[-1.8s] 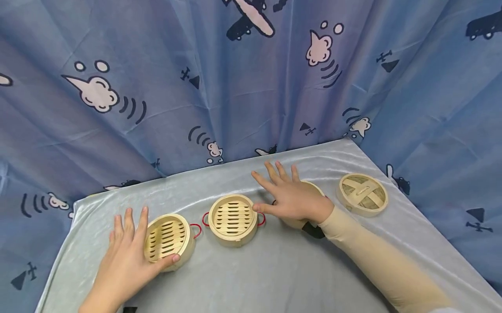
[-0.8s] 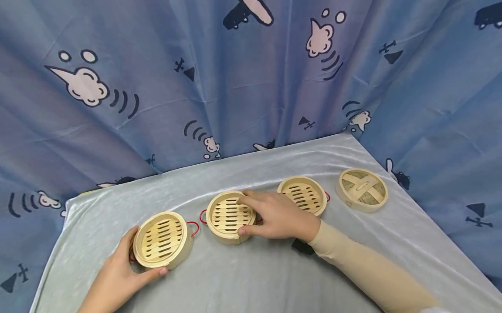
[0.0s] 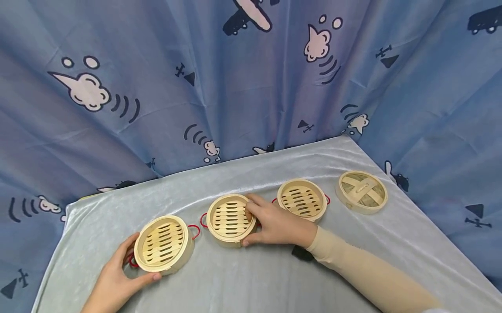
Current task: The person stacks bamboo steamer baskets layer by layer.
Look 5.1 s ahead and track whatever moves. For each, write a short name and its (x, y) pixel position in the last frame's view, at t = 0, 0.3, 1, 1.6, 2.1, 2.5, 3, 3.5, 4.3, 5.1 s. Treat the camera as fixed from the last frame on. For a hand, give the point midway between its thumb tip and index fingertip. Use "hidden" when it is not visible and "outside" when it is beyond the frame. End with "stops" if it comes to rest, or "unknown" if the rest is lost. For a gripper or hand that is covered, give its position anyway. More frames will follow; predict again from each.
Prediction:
bamboo steamer basket with red handles: (231, 219) (231, 219) (231, 219) (225, 212) (201, 209) (182, 212) (165, 219) (156, 231) (153, 236) (154, 235)
right hand: (256, 232) (256, 232) (255, 231) (249, 225) (228, 221) (210, 224) (194, 229) (185, 238) (181, 242) (174, 236)

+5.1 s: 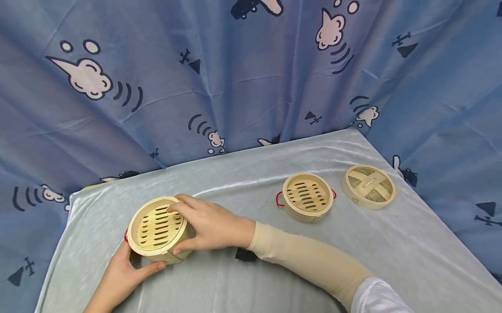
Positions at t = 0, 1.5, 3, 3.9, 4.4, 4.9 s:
right hand: (179, 230) (278, 193) (318, 202) (334, 211) stops

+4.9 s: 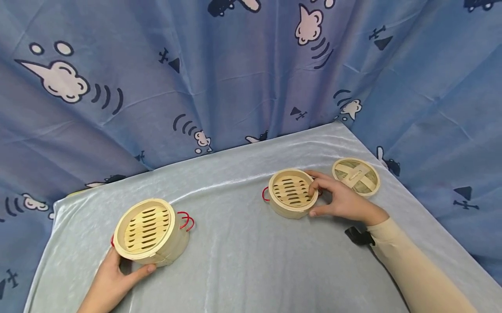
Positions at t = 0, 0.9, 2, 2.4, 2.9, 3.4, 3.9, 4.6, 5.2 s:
bamboo steamer basket with red handles: (293, 192) (290, 192) (261, 194) (246, 194) (224, 199) (213, 196) (197, 196) (168, 211) (146, 222)
right hand: (319, 204) (316, 203) (289, 204) (274, 205) (255, 209) (244, 206) (230, 206) (202, 217) (182, 227)

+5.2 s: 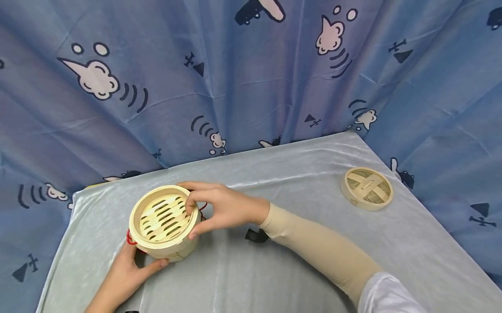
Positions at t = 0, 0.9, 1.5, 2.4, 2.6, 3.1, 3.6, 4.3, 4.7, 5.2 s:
bamboo steamer basket with red handles: (164, 218) (152, 216) stops
right hand: (201, 225) (183, 226) (181, 226) (227, 191) (237, 185) (249, 181) (266, 179) (295, 173) (316, 168) (340, 166)

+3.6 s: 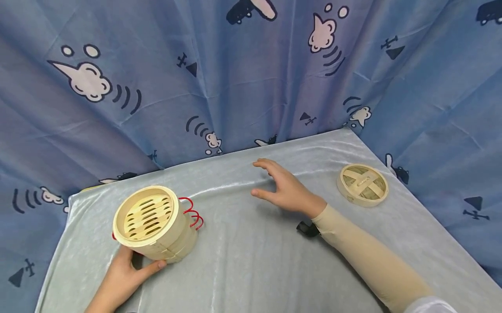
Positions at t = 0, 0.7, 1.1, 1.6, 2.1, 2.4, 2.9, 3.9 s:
right hand: (262, 178) (290, 171) (311, 166) (335, 163) (353, 170) (359, 174) (365, 180) (369, 191)

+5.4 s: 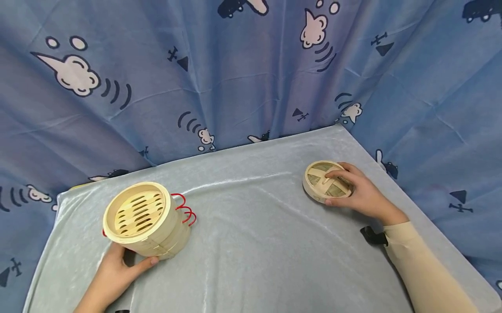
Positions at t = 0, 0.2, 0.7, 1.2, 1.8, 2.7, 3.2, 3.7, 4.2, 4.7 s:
woven bamboo steamer lid: (327, 182) (323, 183) (312, 184) (294, 182) (273, 179) (242, 173) (224, 172) (192, 179) (159, 195) (139, 200)
right hand: (334, 188) (330, 190) (318, 192) (301, 191) (281, 188) (252, 184) (235, 183) (206, 194) (175, 208) (154, 212)

